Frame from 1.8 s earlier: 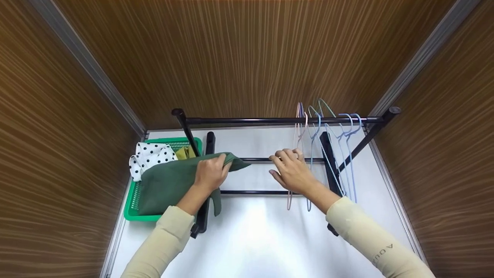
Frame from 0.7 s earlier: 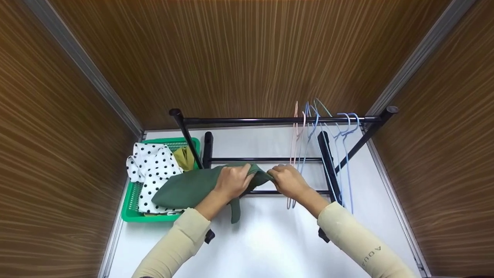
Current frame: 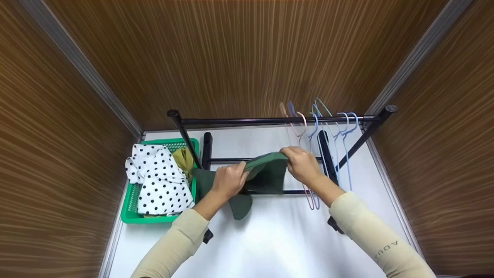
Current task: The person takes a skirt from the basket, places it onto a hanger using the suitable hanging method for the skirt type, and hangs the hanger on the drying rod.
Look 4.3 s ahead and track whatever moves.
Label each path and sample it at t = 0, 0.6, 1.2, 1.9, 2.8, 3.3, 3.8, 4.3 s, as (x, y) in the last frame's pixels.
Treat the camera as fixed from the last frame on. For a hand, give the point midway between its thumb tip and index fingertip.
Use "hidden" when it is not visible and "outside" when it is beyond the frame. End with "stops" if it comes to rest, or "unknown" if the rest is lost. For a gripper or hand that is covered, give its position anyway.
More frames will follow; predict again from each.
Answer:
dark green skirt: (249, 181) (261, 173) (251, 190) (256, 188) (254, 184) (253, 183) (254, 179) (260, 192)
left hand: (249, 168) (249, 168) (258, 163) (258, 170) (247, 168) (239, 166) (229, 159) (264, 165)
right hand: (287, 153) (282, 150) (268, 165) (273, 176) (292, 167) (301, 160) (297, 154) (281, 157)

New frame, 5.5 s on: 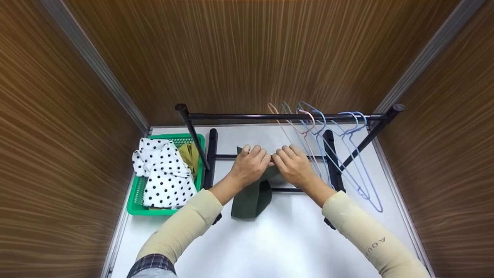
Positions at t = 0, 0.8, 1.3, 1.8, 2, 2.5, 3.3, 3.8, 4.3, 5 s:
dark green skirt: (255, 190) (255, 186) (255, 183) (256, 181) (256, 182) (258, 184) (267, 187) (267, 192) stops
left hand: (273, 158) (267, 162) (259, 164) (247, 165) (242, 167) (236, 172) (254, 175) (268, 175) (260, 171) (266, 172)
right hand: (279, 156) (286, 160) (292, 161) (298, 163) (300, 165) (306, 168) (301, 185) (275, 180) (276, 175) (272, 171)

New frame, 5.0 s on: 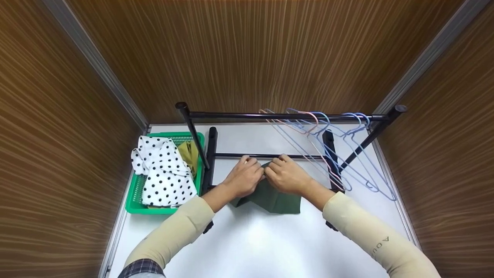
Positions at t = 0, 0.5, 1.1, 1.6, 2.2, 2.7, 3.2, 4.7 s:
dark green skirt: (269, 192) (270, 192) (270, 192) (271, 190) (274, 188) (276, 185) (277, 183) hidden
left hand: (266, 172) (264, 173) (267, 175) (261, 175) (256, 174) (250, 174) (238, 174) unknown
right hand: (272, 171) (276, 171) (275, 174) (280, 169) (291, 162) (303, 156) (312, 152) unknown

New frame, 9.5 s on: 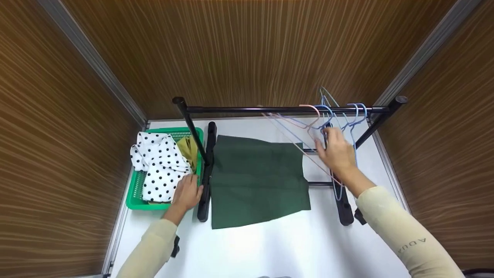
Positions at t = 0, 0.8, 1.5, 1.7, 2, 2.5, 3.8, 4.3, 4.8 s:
pink wire hanger: (306, 138) (305, 138) (314, 138) (328, 138) (348, 139) (352, 139) (324, 148) (316, 161) (315, 173)
bunch of blue wire hangers: (336, 130) (338, 133) (336, 138) (343, 138) (354, 132) (357, 129) (353, 142) stops
left hand: (205, 178) (200, 190) (201, 189) (201, 190) (200, 190) (200, 189) (201, 189) (201, 189) (208, 184)
right hand: (323, 135) (321, 149) (330, 152) (342, 150) (362, 152) (368, 148) (337, 154) (326, 164) (321, 174)

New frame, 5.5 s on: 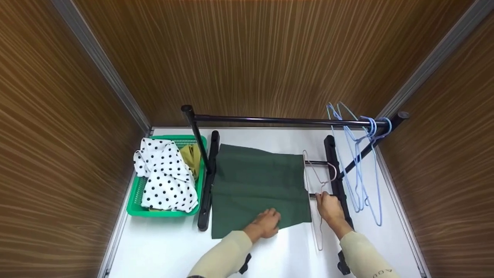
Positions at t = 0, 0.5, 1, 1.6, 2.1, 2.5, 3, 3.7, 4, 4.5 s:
dark green skirt: (259, 190) (259, 190) (257, 189) (253, 183) (247, 179) (251, 181) (257, 189) stops
pink wire hanger: (316, 193) (316, 194) (318, 195) (320, 198) (310, 195) (304, 194) (301, 196) (296, 197) (294, 196) (292, 196)
left hand: (283, 221) (295, 227) (294, 203) (290, 187) (276, 178) (285, 189) (298, 220) (299, 181) (304, 177) (298, 186)
right hand: (324, 195) (326, 193) (329, 185) (328, 182) (322, 182) (315, 178) (310, 180) (301, 185) (301, 191) (309, 202)

